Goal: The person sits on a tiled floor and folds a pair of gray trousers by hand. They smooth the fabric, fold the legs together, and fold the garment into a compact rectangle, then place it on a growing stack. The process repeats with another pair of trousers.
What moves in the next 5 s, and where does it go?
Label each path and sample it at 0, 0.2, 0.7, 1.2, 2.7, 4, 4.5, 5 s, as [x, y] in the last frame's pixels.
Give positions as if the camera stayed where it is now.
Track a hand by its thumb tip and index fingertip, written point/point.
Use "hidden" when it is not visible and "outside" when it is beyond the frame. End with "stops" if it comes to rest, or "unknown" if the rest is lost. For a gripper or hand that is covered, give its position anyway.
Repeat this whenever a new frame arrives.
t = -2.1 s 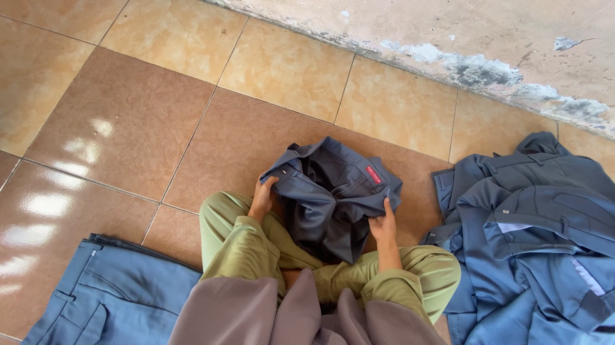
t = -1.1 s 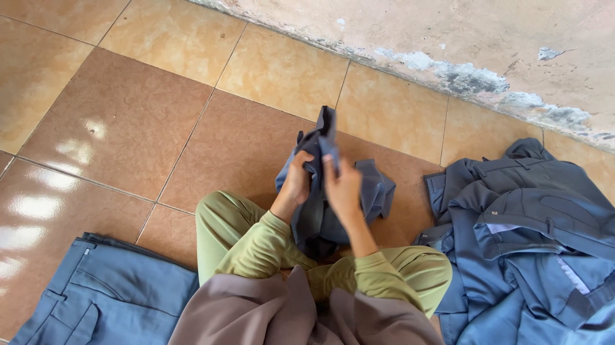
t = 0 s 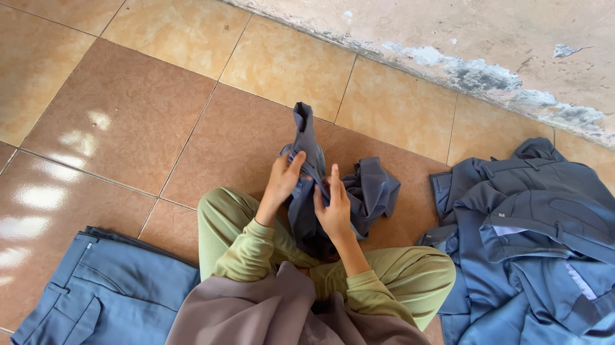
gray trousers: [322, 190] [314, 177] [297, 135] [304, 153] [351, 169] [302, 136] [285, 147] [286, 151]
left hand: [303, 152]/[307, 164] [290, 134]/[295, 129] [295, 124]/[270, 96] [262, 120]/[242, 99] [327, 211]/[332, 202] [286, 110]/[286, 110] [245, 93]/[234, 101] [222, 95]/[213, 91]
right hand: [318, 186]/[333, 166] [326, 201]/[325, 193] [287, 216]/[303, 203] [347, 200]/[354, 196] [369, 210]/[374, 205] [378, 202]/[387, 195] [413, 209]/[419, 203] [405, 219]/[408, 212]

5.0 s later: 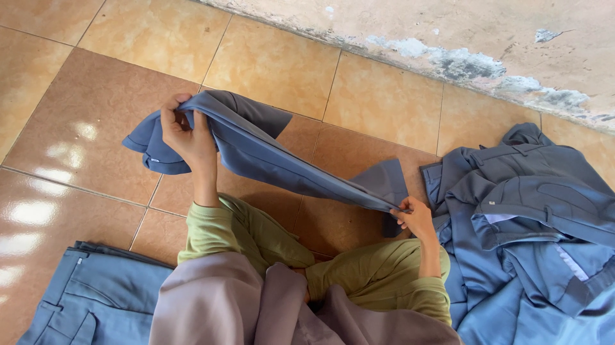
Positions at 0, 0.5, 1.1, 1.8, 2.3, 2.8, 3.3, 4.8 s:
gray trousers: [269, 153] [279, 151] [306, 121] [296, 151] [286, 145] [266, 146] [266, 143] [275, 147]
left hand: [197, 100]/[187, 97] [195, 106]/[190, 102] [237, 80]/[216, 60] [263, 184]/[259, 152] [257, 173]/[257, 155] [255, 182]/[250, 158] [267, 183]/[268, 177] [298, 193]/[299, 190]
right hand: [395, 213]/[398, 207] [439, 199]/[439, 192] [498, 169]/[504, 165] [389, 216]/[393, 210] [384, 219]/[390, 200] [388, 208]/[386, 200] [402, 210]/[398, 213] [443, 198]/[443, 201]

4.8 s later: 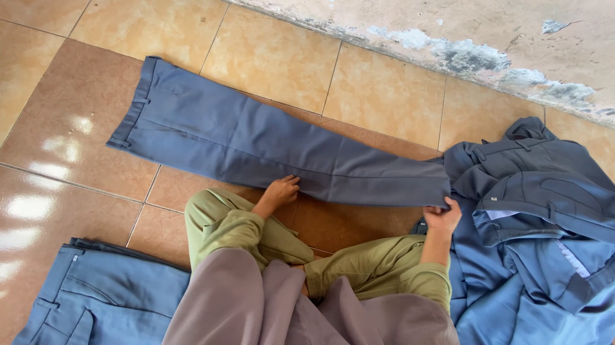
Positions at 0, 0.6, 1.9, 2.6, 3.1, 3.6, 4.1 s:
gray trousers: [274, 146] [276, 149] [263, 142] [253, 140] [252, 141] [287, 151] [350, 172]
left hand: [298, 192]/[299, 189] [316, 204]/[317, 200] [291, 171]/[298, 166] [263, 175]/[256, 158] [263, 174]/[250, 158] [280, 173]/[274, 162] [288, 182]/[275, 161]
right hand: [445, 198]/[446, 201] [399, 187]/[406, 178] [353, 198]/[359, 190] [343, 201]/[351, 194] [341, 197]/[345, 192] [396, 192]/[401, 191] [420, 189]/[423, 183]

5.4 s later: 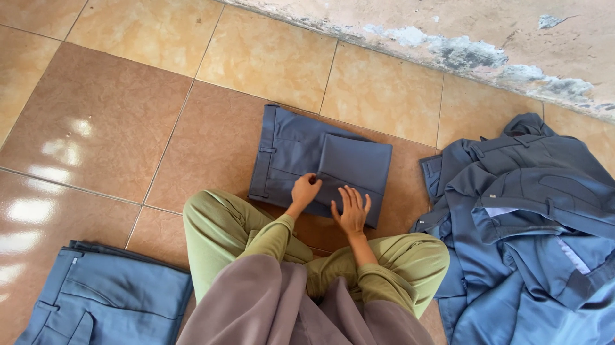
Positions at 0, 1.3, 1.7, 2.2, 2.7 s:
gray trousers: [322, 165] [322, 167] [321, 166] [320, 152] [320, 153]
left hand: [320, 180]/[316, 176] [279, 172]/[286, 160] [311, 228]/[316, 195] [288, 195]/[286, 165] [285, 182]/[274, 173]
right hand: [332, 201]/[340, 189] [316, 225]/[318, 213] [353, 203]/[365, 191] [342, 203]/[354, 193] [343, 202]/[355, 196]

